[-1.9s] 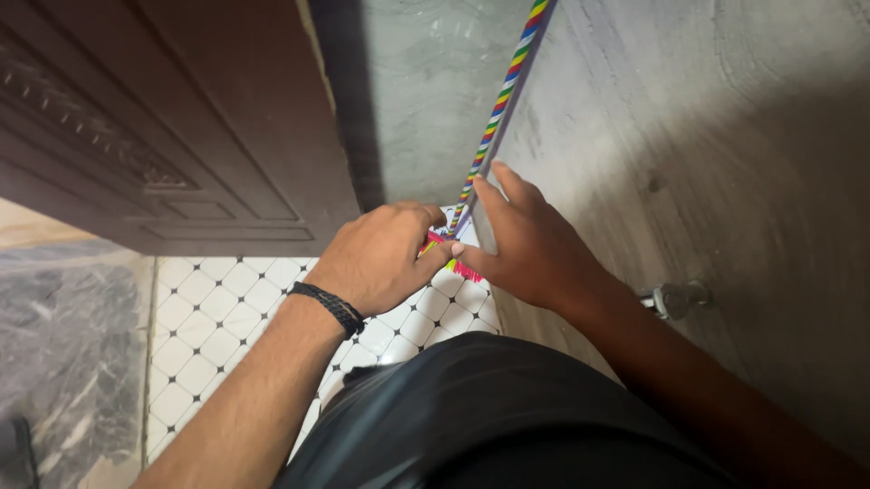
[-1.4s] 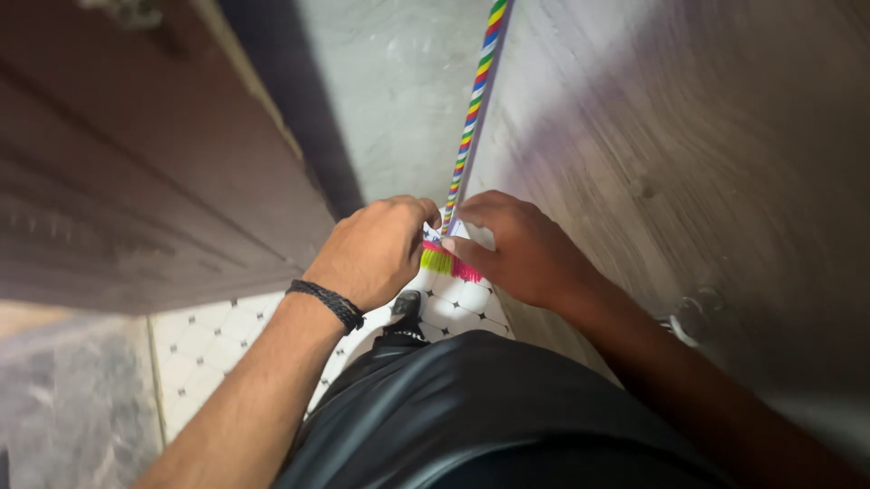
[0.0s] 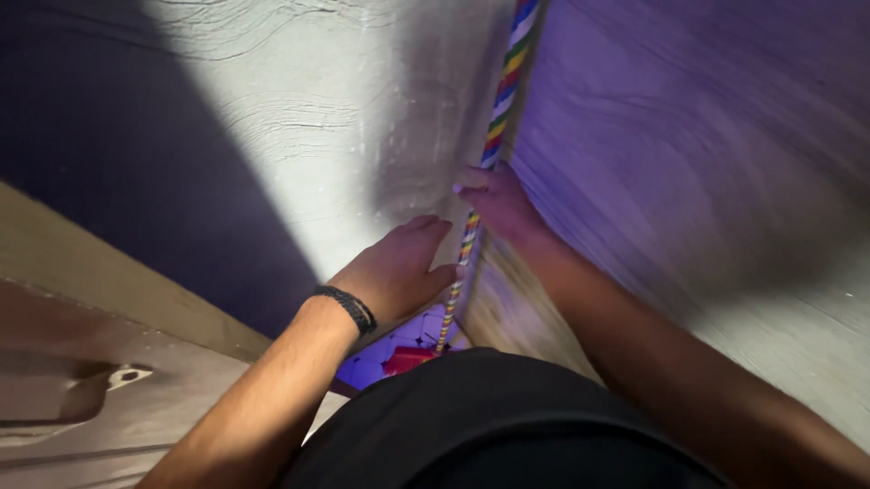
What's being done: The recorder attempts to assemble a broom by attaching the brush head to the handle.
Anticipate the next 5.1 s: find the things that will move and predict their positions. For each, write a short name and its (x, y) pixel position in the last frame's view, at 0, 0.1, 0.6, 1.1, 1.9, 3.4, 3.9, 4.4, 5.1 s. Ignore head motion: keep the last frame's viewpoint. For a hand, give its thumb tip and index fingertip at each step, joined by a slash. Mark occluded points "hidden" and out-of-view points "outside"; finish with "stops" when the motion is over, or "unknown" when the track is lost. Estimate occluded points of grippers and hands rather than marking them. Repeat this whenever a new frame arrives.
broom with rainbow-striped handle and pink head: (473, 228) (468, 223) (416, 200) (401, 240) (357, 302) (414, 350) (459, 389) (524, 435) (528, 423)
left hand: (457, 272)/(448, 224) (454, 268)/(436, 228) (404, 270)/(386, 227) (339, 276)/(340, 217) (381, 403)/(367, 391) (427, 395)/(434, 343) (440, 443)/(450, 378) (489, 484)/(505, 413) (495, 412)/(501, 378)
right hand: (457, 190)/(465, 171) (453, 183)/(455, 160) (418, 168)/(438, 171) (389, 243)/(403, 248) (370, 290)/(369, 282) (452, 349)/(458, 346) (505, 391)/(503, 386) (588, 435)/(580, 431) (577, 413)/(577, 412)

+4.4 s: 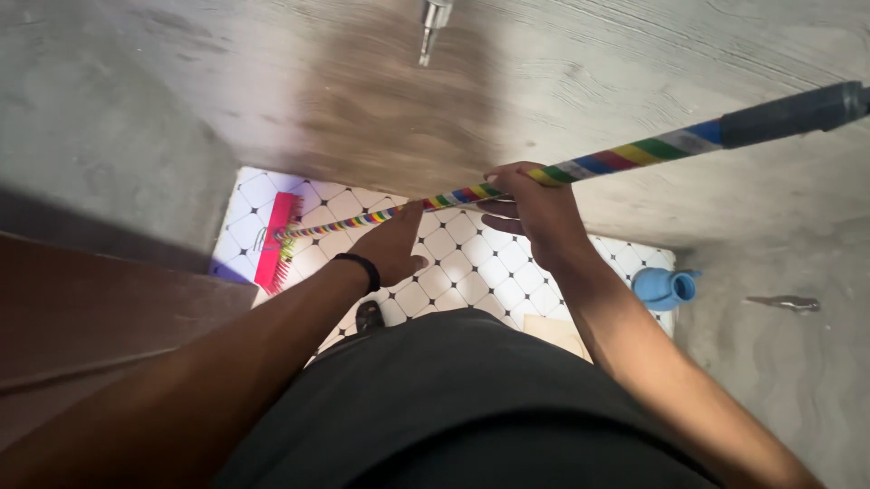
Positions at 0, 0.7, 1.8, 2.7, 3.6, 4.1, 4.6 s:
broom with rainbow-striped handle and pink head: (442, 201) (427, 175) (343, 197) (381, 213) (446, 225) (419, 217) (417, 224)
left hand: (426, 263)/(415, 200) (405, 202)/(397, 166) (321, 217)/(314, 204) (365, 230)/(352, 220) (429, 248)/(410, 232) (392, 234)/(382, 223) (393, 237)/(380, 227)
right hand: (497, 176)/(488, 176) (484, 156)/(483, 156) (359, 194)/(355, 184) (404, 206)/(404, 197) (478, 208)/(477, 208) (452, 199)/(451, 199) (450, 214)/(446, 212)

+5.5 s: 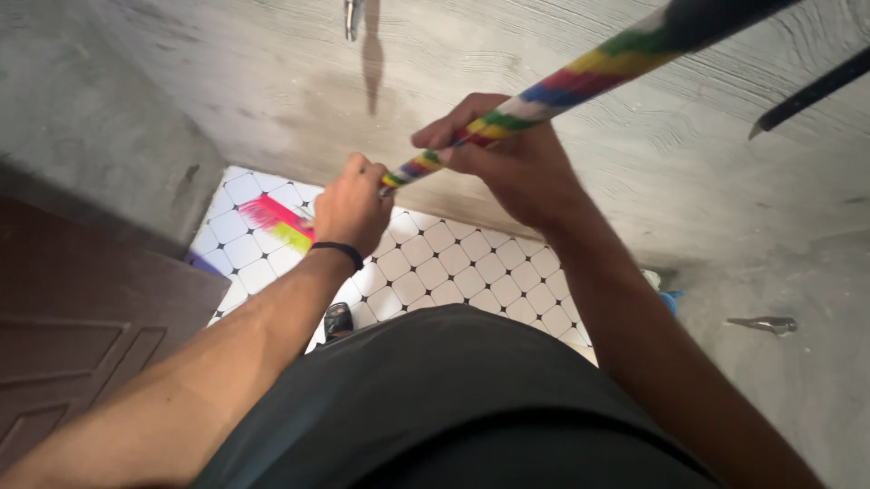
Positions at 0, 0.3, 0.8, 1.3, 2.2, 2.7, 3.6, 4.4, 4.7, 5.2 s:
broom with rainbow-striped handle and pink head: (408, 173) (375, 156) (411, 149) (404, 174) (426, 204) (428, 184) (335, 145) (352, 161) (368, 176) (380, 179)
left hand: (391, 192)/(385, 182) (333, 161)/(333, 160) (384, 176)/(373, 161) (356, 190)/(359, 181) (414, 220)/(384, 200) (413, 200)/(397, 192) (328, 167)/(316, 154) (343, 181)/(332, 174) (367, 190)/(356, 177) (382, 191)/(369, 185)
right hand: (441, 154)/(440, 147) (419, 136)/(422, 135) (525, 44)/(506, 95) (485, 137)/(471, 137) (500, 179)/(488, 183) (515, 146)/(511, 154) (395, 118)/(391, 109) (363, 155)/(365, 138) (365, 171)/(365, 167) (388, 170)/(384, 166)

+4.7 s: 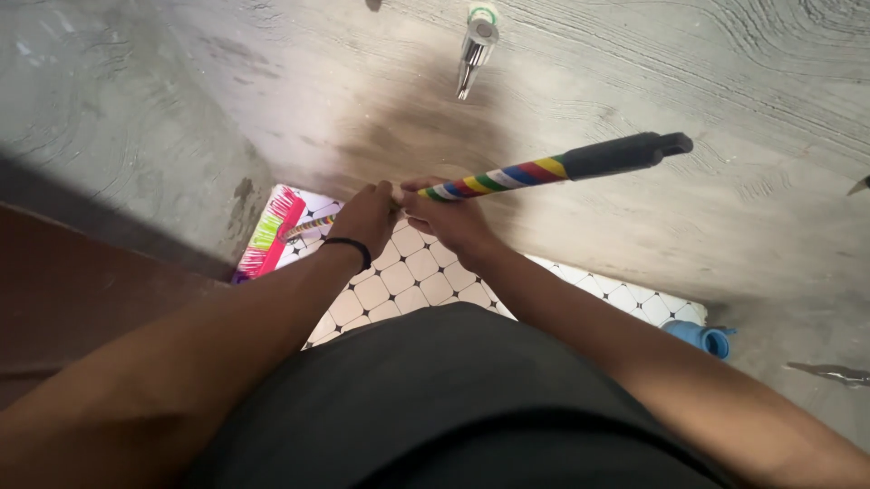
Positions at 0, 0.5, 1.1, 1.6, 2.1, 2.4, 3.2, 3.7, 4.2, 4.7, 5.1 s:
broom with rainbow-striped handle and pink head: (402, 198) (414, 201) (438, 196) (447, 194) (457, 165) (423, 182) (476, 176) (395, 173) (384, 179) (238, 177) (194, 185)
left hand: (400, 211)/(390, 198) (415, 212)/(402, 205) (422, 209)/(425, 200) (435, 211)/(435, 200) (450, 191)/(440, 177) (413, 200)/(408, 188) (469, 197)/(462, 191) (401, 189)/(388, 189) (392, 206)/(386, 189) (258, 165)/(261, 178) (214, 188)/(202, 184)
right hand: (402, 195)/(400, 190) (425, 195)/(420, 190) (447, 173)/(445, 178) (458, 179)/(456, 179) (471, 127)/(473, 129) (433, 159)/(431, 160) (490, 138)/(492, 146) (404, 140)/(404, 142) (371, 148)/(388, 151) (202, 164)/(221, 135) (175, 168)/(162, 142)

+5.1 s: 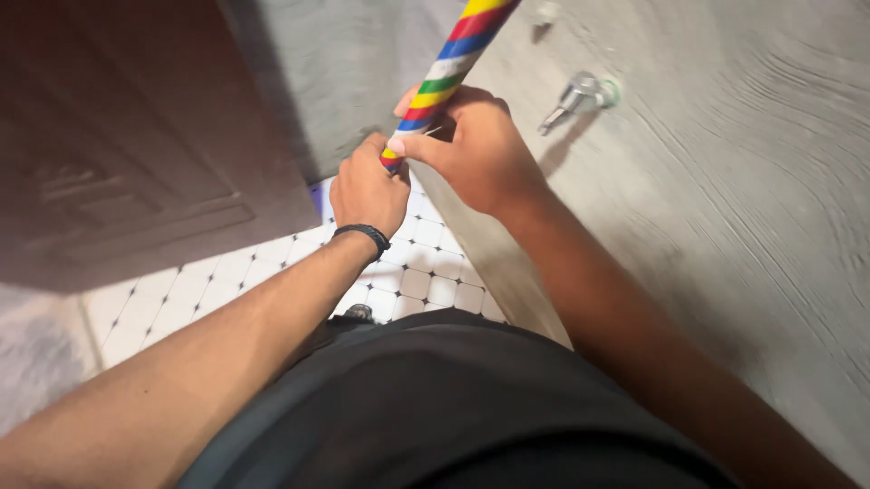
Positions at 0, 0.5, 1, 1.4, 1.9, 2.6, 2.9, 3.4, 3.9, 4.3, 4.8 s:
broom with rainbow-striped handle and pink head: (394, 156) (314, 144) (263, 149) (289, 154) (290, 203) (333, 308) (367, 313) (358, 354) (343, 385) (350, 339) (337, 372)
left hand: (401, 163)/(394, 154) (321, 172)/(329, 146) (298, 170)/(294, 161) (238, 178)/(237, 164) (230, 168)/(289, 173) (370, 266)/(348, 287) (400, 293)/(383, 296) (387, 337)/(376, 340) (371, 370)/(361, 371) (383, 329)/(369, 327) (374, 365)/(369, 374)
right hand: (401, 143)/(405, 118) (306, 158)/(299, 123) (257, 153)/(260, 136) (272, 159)/(278, 156) (291, 225)/(289, 215) (366, 300)/(355, 293) (383, 307)/(370, 300) (383, 340)/(378, 328) (378, 360)/(373, 344) (383, 323)/(374, 308) (383, 356)/(375, 355)

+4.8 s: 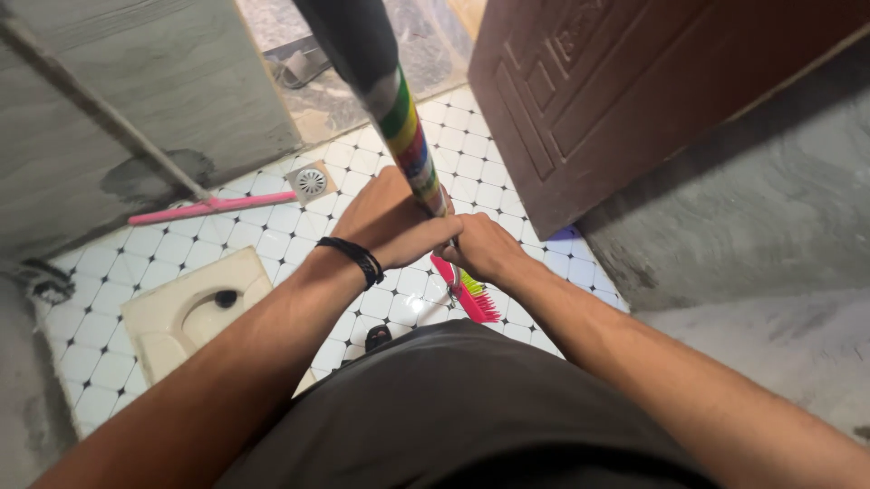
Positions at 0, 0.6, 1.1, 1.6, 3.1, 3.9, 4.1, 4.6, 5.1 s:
broom with rainbow-striped handle and pink head: (438, 204) (424, 186) (423, 201) (434, 175) (493, 115) (546, 37) outside (505, 15) outside
left hand: (453, 223)/(440, 224) (436, 202)/(430, 198) (438, 225)/(419, 219) (451, 194)/(418, 195) (525, 116)/(521, 120) (580, 35)/(569, 35) outside outside outside
right hand: (446, 255)/(446, 248) (431, 235)/(442, 230) (427, 253)/(431, 244) (439, 227)/(454, 218) (496, 162)/(503, 158) (539, 99)/(543, 98) (527, 60)/(537, 58) (500, 71)/(502, 68) (500, 60)/(507, 59)

